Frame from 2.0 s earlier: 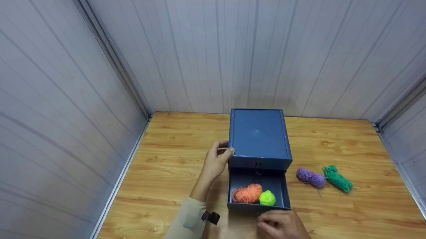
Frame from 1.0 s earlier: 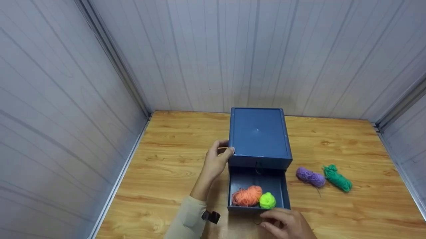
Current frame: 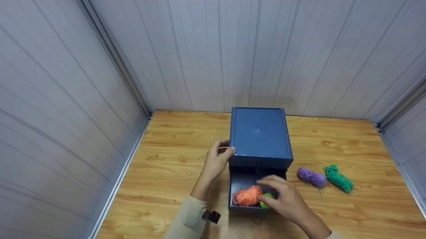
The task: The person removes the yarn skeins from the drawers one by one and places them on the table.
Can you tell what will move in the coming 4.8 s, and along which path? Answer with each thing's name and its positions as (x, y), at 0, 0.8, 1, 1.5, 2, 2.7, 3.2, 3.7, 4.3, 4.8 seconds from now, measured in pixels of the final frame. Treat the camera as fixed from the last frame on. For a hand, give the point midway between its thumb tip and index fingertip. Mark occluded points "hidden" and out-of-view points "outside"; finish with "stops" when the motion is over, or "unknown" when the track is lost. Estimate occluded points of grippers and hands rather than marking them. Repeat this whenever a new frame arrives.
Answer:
orange yarn skein: (248, 196) (248, 197) (248, 197) (249, 194) (254, 191) (287, 182) (307, 183) (305, 190) stops
right hand: (255, 189) (250, 193) (250, 193) (254, 190) (262, 188) (297, 180) (316, 181) (312, 188) stops

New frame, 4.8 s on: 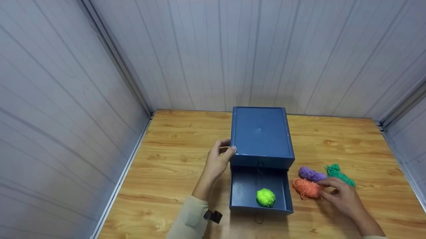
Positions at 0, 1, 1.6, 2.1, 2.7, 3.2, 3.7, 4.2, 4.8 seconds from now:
neon green yarn ball: (266, 197) (266, 197) (266, 197) (266, 197) (265, 198) (265, 198) (268, 192) (281, 185) (312, 181)
right hand: (315, 187) (294, 179) (276, 185) (262, 193) (259, 199) (259, 197) (263, 190) (275, 185) (306, 179)

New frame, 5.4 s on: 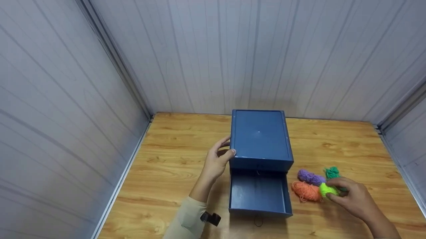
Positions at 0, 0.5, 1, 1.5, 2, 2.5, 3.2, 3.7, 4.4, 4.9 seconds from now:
right hand: (322, 188) (329, 194) (329, 195) (329, 193) (326, 188) (314, 187) (296, 194) (281, 202) (268, 218) (259, 228)

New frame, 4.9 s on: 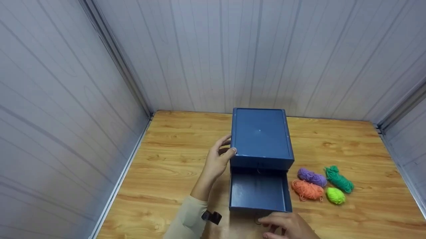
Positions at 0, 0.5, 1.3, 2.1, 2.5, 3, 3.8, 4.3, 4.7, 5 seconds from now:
blue plastic drawer: (260, 193) (260, 193) (260, 192) (261, 185) (260, 181) (259, 176) (259, 172) stops
right hand: (259, 226) (257, 227) (257, 221) (259, 204) (259, 195) (259, 186) (257, 181) (262, 184) (258, 189) (255, 189)

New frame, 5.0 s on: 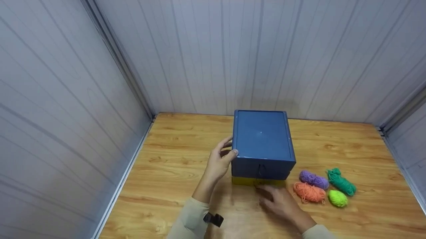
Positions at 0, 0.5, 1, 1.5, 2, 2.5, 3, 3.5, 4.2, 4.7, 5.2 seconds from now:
yellow plastic drawer: (259, 182) (259, 182) (258, 182) (258, 185) (259, 188) (259, 191) (259, 196) (259, 198) stops
right hand: (257, 191) (257, 190) (257, 190) (257, 191) (258, 198) (258, 205) (257, 216) (257, 226) (259, 226) (264, 209) (263, 205)

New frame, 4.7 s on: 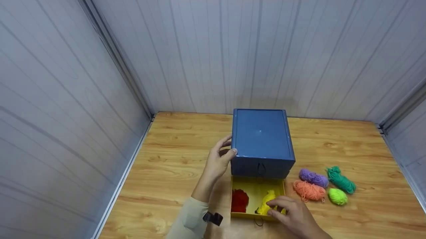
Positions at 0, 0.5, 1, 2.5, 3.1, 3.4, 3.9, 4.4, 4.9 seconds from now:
yellow yarn skein: (267, 202) (267, 202) (267, 203) (258, 202) (263, 202) (270, 198) (289, 197) (301, 200) (304, 206)
right hand: (264, 208) (263, 203) (266, 202) (257, 200) (263, 197) (271, 194) (288, 192) (297, 197) (300, 204)

